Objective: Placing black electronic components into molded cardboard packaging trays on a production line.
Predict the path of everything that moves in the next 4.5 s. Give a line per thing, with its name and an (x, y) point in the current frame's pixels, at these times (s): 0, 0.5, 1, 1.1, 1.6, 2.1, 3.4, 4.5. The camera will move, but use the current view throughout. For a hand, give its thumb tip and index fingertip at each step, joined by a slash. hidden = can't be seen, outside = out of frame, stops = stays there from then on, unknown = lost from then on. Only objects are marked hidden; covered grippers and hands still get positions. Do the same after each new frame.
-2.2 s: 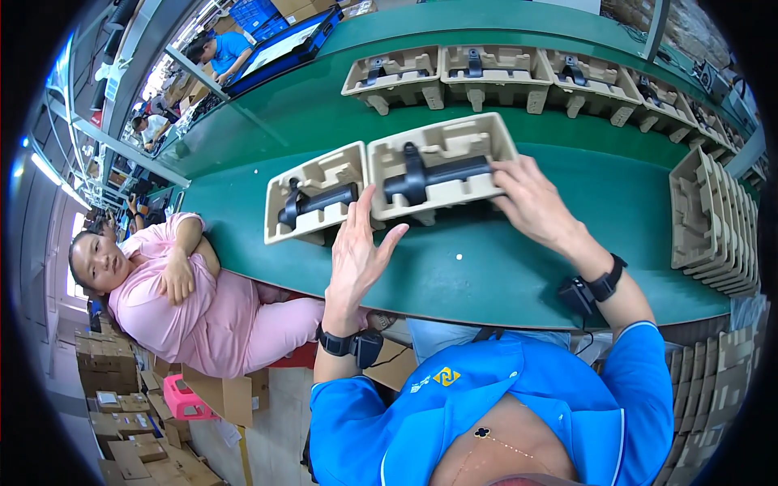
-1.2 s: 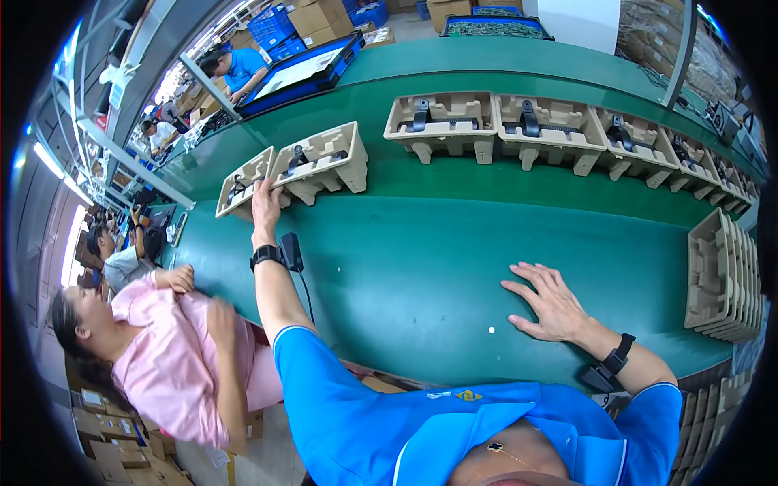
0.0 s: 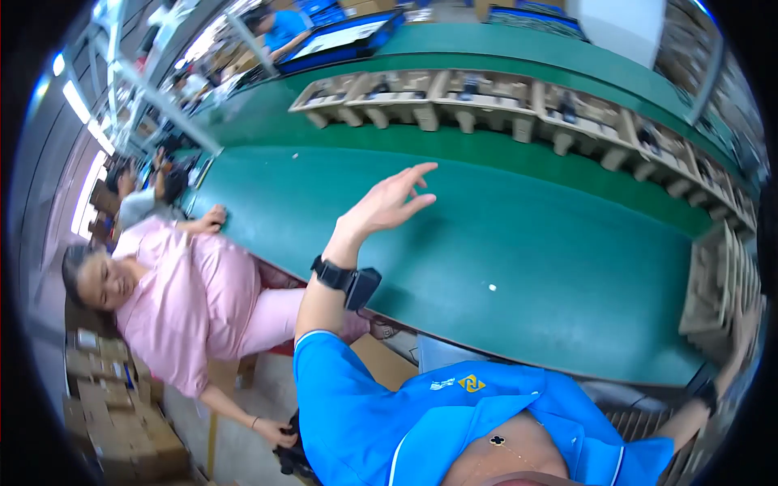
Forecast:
molded cardboard tray: (705, 282) (578, 220) (465, 199) (432, 206) (424, 231) (429, 213) (430, 191) (330, 213)
molded cardboard tray: (722, 288) (601, 237) (500, 207) (469, 209) (473, 228) (491, 206) (528, 186) (512, 190)
molded cardboard tray: (691, 272) (623, 255) (555, 226) (534, 217) (530, 222) (556, 204) hidden hidden
molded cardboard tray: (692, 278) (628, 266) (664, 256) (671, 244) (678, 235) stops
molded cardboard tray: hidden (631, 277) (674, 273) (682, 261) (689, 256) stops
molded cardboard tray: hidden (647, 293) (684, 290) (691, 277) stops
molded cardboard tray: hidden (661, 309) (693, 305) (697, 294) stops
molded cardboard tray: hidden (689, 338) (706, 324) (705, 313) (707, 329) stops
left hand: (425, 198)/(427, 159) (604, 216)/(605, 182) (471, 202)/(464, 146) (446, 210)/(425, 150) (411, 237)/(382, 182) (396, 216)/(369, 167) (394, 225)/(357, 170) (429, 327)/(426, 269)

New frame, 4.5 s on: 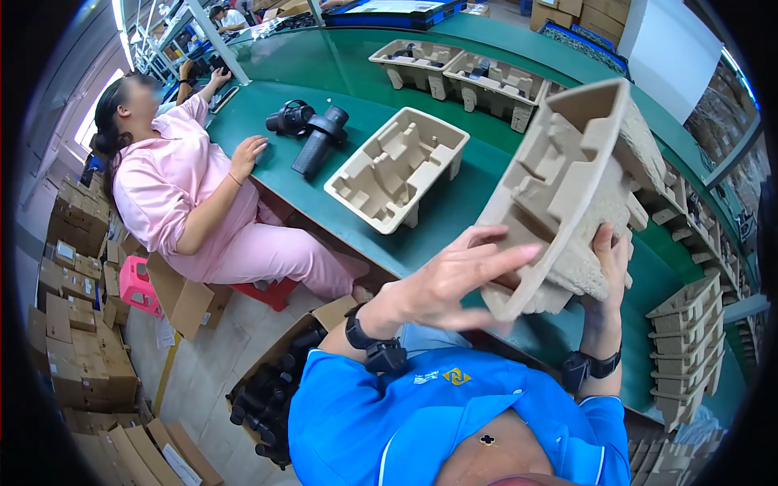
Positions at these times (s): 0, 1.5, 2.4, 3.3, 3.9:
molded cardboard tray: (565, 200) (470, 203) stops
black cylindrical component: (320, 141) (525, 191) (476, 216) (478, 208) (462, 225)
black cylindrical component: (289, 118) (289, 118) (288, 87) (390, 168) (397, 162)
left hand: (501, 301)/(528, 241) (410, 117)/(405, 66) (278, 102)/(259, 96) (361, 180)/(347, 169) (386, 183)/(382, 162)
right hand: (599, 224)/(591, 200) (480, 191)/(505, 144) (500, 184)/(540, 141) (479, 214)/(488, 171) (474, 219)/(482, 183)

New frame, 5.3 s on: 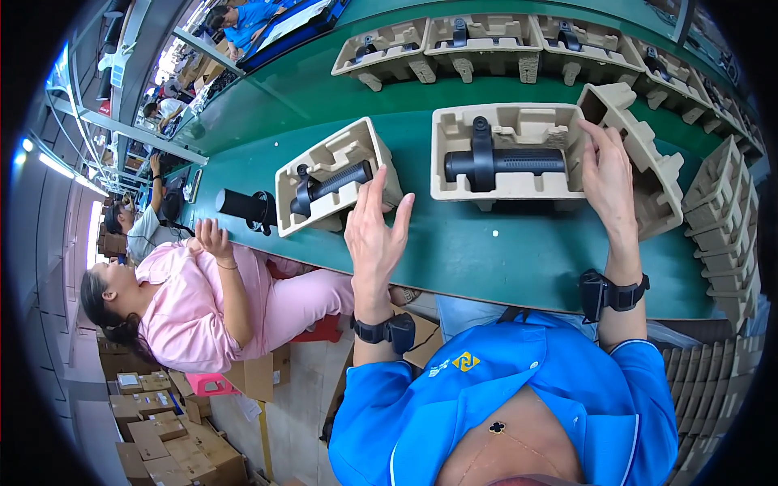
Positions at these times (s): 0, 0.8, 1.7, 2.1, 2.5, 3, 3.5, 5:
molded cardboard tray: (333, 179) (351, 146) (283, 129) (302, 81) (290, 92) hidden hidden hidden
molded cardboard tray: (508, 153) (480, 162) (346, 99) (367, 69) (358, 74) (679, 205) stops
molded cardboard tray: (638, 158) (638, 158) (638, 158) (638, 158) (652, 194) (590, 166) (532, 168) (586, 211)
molded cardboard tray: (711, 179) (711, 179) (711, 179) (711, 179) (711, 179) (707, 210) (665, 180) (608, 170)
molded cardboard tray: (721, 202) (721, 202) (721, 202) (721, 202) (721, 202) (712, 225) (679, 200) (625, 186)
molded cardboard tray: (727, 224) (727, 224) (727, 224) (727, 224) (727, 224) (693, 211) (652, 184) (587, 180)
molded cardboard tray: (732, 245) (732, 245) (732, 245) (732, 245) (732, 245) (718, 258) (698, 235) (718, 249)
molded cardboard tray: (735, 282) (735, 282) (735, 282) (735, 282) (735, 282) (721, 279) (705, 257) (721, 261)
black cylindrical component: (501, 162) (466, 167) (333, 100) (352, 70) hidden hidden hidden hidden
black cylindrical component: (328, 186) (349, 153) (277, 135) (297, 85) hidden hidden hidden hidden
left hand: (404, 202)/(377, 168) (401, 195)/(400, 180) (307, 126)/(303, 121) (324, 91)/(321, 86) (316, 100)/(309, 88) (529, 153)/(533, 129) (483, 163)/(480, 143) (564, 186)/(565, 157)
right hand: (591, 142)/(583, 121) (571, 177)/(570, 143) (686, 241)/(691, 228) (692, 204)/(682, 183) (628, 201)/(642, 174) (732, 225)/(741, 221) (708, 235)/(716, 223) (726, 234)/(717, 229)

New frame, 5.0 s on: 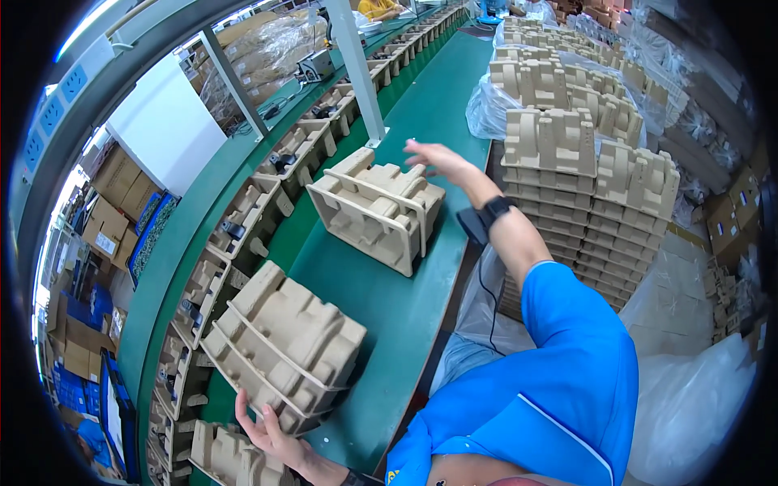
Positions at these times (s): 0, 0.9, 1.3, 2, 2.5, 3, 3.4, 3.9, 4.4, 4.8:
molded cardboard tray: (237, 458) (237, 458) (237, 458) (237, 458) (237, 458) (237, 458) (237, 458) (237, 458) outside outside
molded cardboard tray: (247, 367) (246, 406) (224, 404) (243, 427) (239, 447) stops
molded cardboard tray: (270, 350) (263, 381) (259, 322) (297, 351) (262, 377) (229, 375) (267, 358) (266, 393) stops
molded cardboard tray: (304, 334) (294, 352) (311, 281) (338, 316) (309, 340) (319, 271) (336, 298) (305, 314) (293, 328) (293, 328)
molded cardboard tray: (365, 219) (365, 219) (365, 219) (365, 219) (365, 219) (365, 219) (365, 219) (365, 219) (338, 253) (375, 211)
molded cardboard tray: (399, 200) (399, 200) (399, 200) (399, 200) (399, 200) (399, 200) (399, 200) (399, 200) (349, 212) (406, 193)
left hand: (265, 407)/(242, 387) (279, 430)/(248, 419) (236, 440)/(222, 435) (297, 447)/(267, 433) (279, 403)/(233, 399) (234, 402)/(190, 398) (318, 391)/(276, 364) (333, 399)/(301, 379) outside (242, 476)/(232, 474)
right hand: (402, 154)/(401, 163) (325, 381)/(299, 312) (337, 294)/(334, 228) (344, 289)/(330, 276) (340, 357)/(329, 300) (365, 287)/(351, 241) (353, 268)/(339, 264) (323, 295)/(301, 278) (361, 233)/(349, 194) (401, 203)/(400, 173)

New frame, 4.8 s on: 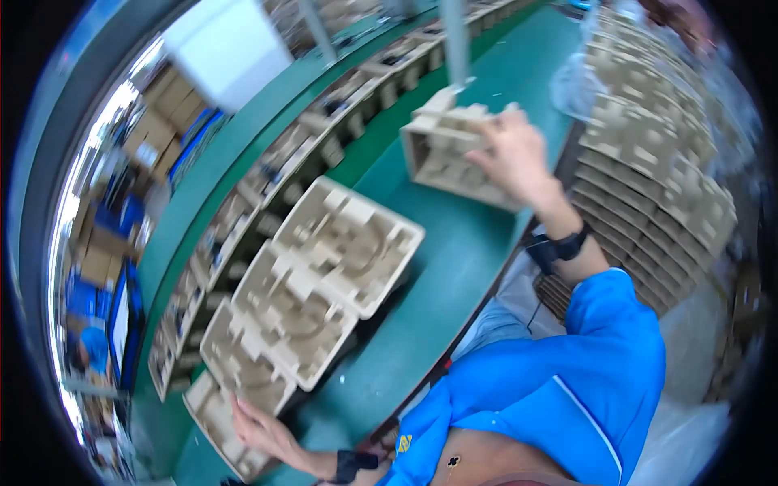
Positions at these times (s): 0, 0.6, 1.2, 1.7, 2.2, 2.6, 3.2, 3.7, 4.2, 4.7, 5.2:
molded cardboard tray: (225, 425) hidden hidden hidden hidden hidden (242, 432) (242, 432) (250, 434) (241, 450) (252, 464)
molded cardboard tray: (450, 156) (429, 184) (442, 175) (387, 151) (415, 173) (409, 186) (396, 193) stops
molded cardboard tray: (484, 146) (472, 181) (532, 164) (546, 116) (478, 123) (453, 133) (440, 132) stops
black cylindrical component: outside outside outside outside outside outside outside outside (224, 455) (225, 472) (248, 475)
left hand: (241, 402)/(231, 398) (441, 213)/(406, 188) (451, 208)/(436, 187) (419, 161)/(356, 146) (458, 219)/(459, 185) (475, 232)/(470, 188) outside outside (189, 439)/(183, 420) (194, 448)/(179, 431) (211, 456)/(204, 445)
right hand: (476, 155)/(481, 126) (481, 152)/(469, 161) (551, 181)/(552, 147) (584, 124)/(567, 113) (531, 121)/(521, 121) (496, 136)/(496, 130) (524, 139)/(523, 133) (528, 137)/(530, 131) (536, 144)/(546, 131) (282, 485)/outside (298, 478)/(285, 478)

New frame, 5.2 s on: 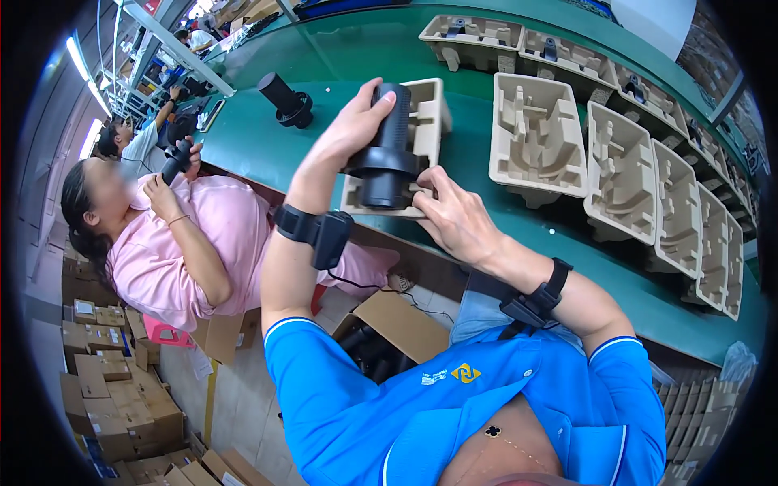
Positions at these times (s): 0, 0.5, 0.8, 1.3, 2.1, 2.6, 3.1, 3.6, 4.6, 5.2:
molded cardboard tray: (399, 148) (406, 140) (406, 140) (406, 140) (406, 140) (389, 143) (383, 152) (369, 151) (374, 141) (382, 103)
molded cardboard tray: (539, 134) (539, 134) (539, 134) (539, 134) (539, 134) (539, 134) (523, 129) (505, 119) (495, 117) (493, 148)
black cylindrical component: (387, 148) (409, 152) (409, 152) (409, 152) (409, 152) (395, 150) (380, 164) (370, 162) (381, 150) (389, 107)
black cylindrical component: (286, 101) (283, 101) (278, 102) (403, 28) (528, 144) (528, 144) (527, 140) (497, 128) (483, 127) (482, 153)
left hand: (390, 93)/(384, 82) (269, 81)/(223, 90) (278, 81)/(243, 81) outside (514, 148)/(500, 95) (402, 187)/(402, 145) (456, 185)/(458, 143) (446, 177)/(449, 135) (452, 171)/(447, 151) (411, 159)/(421, 148)
right hand: (424, 215)/(423, 200) (454, 243)/(450, 214) (532, 277)/(527, 263) (553, 276)/(549, 265) (553, 289)/(549, 277) (596, 266)/(594, 254) (555, 203)/(555, 182) (451, 178)/(469, 161) (575, 284)/(572, 264) (597, 275)/(599, 269)

